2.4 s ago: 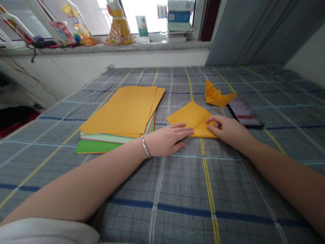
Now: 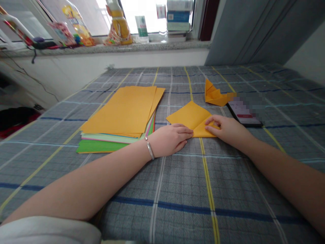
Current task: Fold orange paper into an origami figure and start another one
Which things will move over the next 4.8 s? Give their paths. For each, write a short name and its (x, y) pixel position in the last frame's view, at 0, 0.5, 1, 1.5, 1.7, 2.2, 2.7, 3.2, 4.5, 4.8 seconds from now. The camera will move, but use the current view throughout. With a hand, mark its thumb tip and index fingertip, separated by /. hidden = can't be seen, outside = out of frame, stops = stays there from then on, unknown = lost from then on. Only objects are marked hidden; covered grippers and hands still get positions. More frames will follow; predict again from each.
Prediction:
left hand: (187, 141)/(195, 138) (187, 142)/(195, 138) (197, 148)/(199, 132) (196, 147)/(199, 132) (196, 148)/(199, 131) (178, 138)/(184, 140) (186, 142)/(194, 138) (186, 142)/(193, 140) (187, 141)/(191, 141) (187, 140)/(190, 141)
right hand: (207, 127)/(207, 125) (207, 127)/(205, 124) (207, 126)/(206, 124) (201, 134)/(201, 132) (201, 135)/(199, 131) (200, 136)/(194, 132) (199, 137)/(196, 134) (200, 137)/(196, 134) (205, 139)/(192, 139) (207, 140)/(197, 140)

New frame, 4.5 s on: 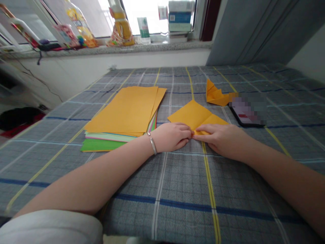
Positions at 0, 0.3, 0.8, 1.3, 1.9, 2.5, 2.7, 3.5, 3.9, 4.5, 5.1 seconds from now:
partly folded orange paper: (198, 119) (198, 119) (199, 120) (199, 120) (199, 120) (200, 122) (200, 122) (199, 118) (198, 115) (195, 115) (192, 113)
left hand: (189, 141)/(192, 141) (189, 140)/(191, 140) (189, 140)/(193, 136) (189, 141)/(200, 137) (188, 140)/(197, 139) (187, 139)/(191, 141) (185, 138)/(188, 141) (193, 138)/(196, 134) (200, 131)/(194, 130) (192, 127)/(188, 128) (183, 123)/(184, 124)
right hand: (206, 139)/(194, 138) (209, 139)/(198, 139) (205, 142)/(203, 144) (206, 141)/(206, 144) (215, 141)/(217, 148) (232, 142)/(231, 150) (237, 142)/(235, 151) (206, 136)/(204, 136) (204, 129)/(204, 133) (215, 126)/(212, 125) (219, 120)/(218, 113)

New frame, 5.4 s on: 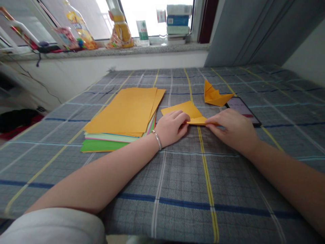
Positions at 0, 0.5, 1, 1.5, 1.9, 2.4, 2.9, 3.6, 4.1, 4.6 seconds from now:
partly folded orange paper: (191, 114) (192, 115) (191, 116) (191, 117) (190, 116) (188, 115) (193, 119) (200, 116) (197, 108) (197, 118)
left hand: (186, 125)/(187, 124) (193, 132)/(190, 131) (179, 124)/(178, 124) (183, 127)/(181, 127) (175, 125)/(173, 125) (172, 122)/(171, 122) (190, 131)/(191, 131) (179, 122)/(184, 122) (173, 104)/(169, 100) (176, 114)/(156, 91)
right hand: (208, 125)/(207, 124) (198, 134)/(200, 137) (208, 125)/(211, 129) (204, 129)/(207, 133) (210, 123)/(211, 128) (212, 123)/(213, 127) (202, 136)/(201, 135) (214, 121)/(210, 119) (213, 114)/(213, 104) (210, 119)/(217, 99)

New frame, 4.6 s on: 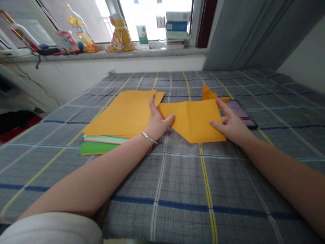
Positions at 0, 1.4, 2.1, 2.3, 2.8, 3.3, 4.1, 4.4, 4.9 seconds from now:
partly folded orange paper: (196, 121) (196, 125) stops
left hand: (175, 116)/(156, 94) (184, 133)/(190, 125) (182, 135)/(191, 127) (186, 134)/(191, 127) (188, 140)/(191, 126) (186, 138)/(192, 128) (188, 139)/(191, 126) (187, 137)/(194, 128) (191, 136)/(195, 127)
right hand: (209, 122)/(216, 102) (213, 134)/(207, 137) (202, 130)/(209, 135) (200, 129)/(209, 135) (199, 127)/(206, 132) (199, 128)/(204, 131) stops

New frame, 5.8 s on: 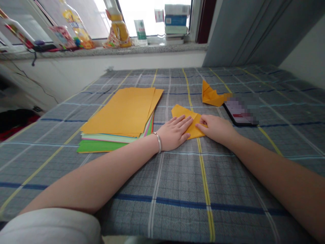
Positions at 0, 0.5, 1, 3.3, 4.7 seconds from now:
partly folded orange paper: (193, 125) (194, 124) (194, 121) (198, 125) (191, 116)
left hand: (190, 134)/(192, 120) (191, 135)/(194, 124) (190, 135)/(193, 124) (184, 140)/(192, 125) (185, 125)/(183, 126)
right hand: (198, 124)/(202, 126) (198, 124)/(202, 124) (195, 142)/(187, 143) (220, 134)/(222, 139) (205, 125)/(203, 126)

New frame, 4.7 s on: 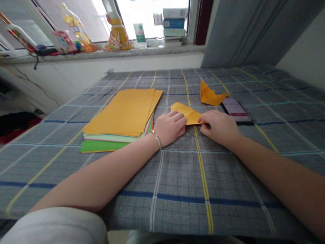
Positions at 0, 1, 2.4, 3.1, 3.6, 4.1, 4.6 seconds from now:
partly folded orange paper: (190, 116) (188, 116) (189, 115) (188, 115) (190, 116) (196, 123) (194, 126)
left hand: (184, 124)/(182, 125) (181, 123)/(182, 125) (170, 121)/(171, 121) (168, 120)/(168, 121) (174, 119)/(171, 122) (172, 119)/(171, 122) (184, 126)/(190, 123)
right hand: (203, 124)/(202, 125) (205, 123)/(204, 122) (201, 127)/(201, 129) (202, 128)/(202, 130) (201, 129)/(201, 130) (210, 129)/(200, 124) (203, 126)/(202, 128)

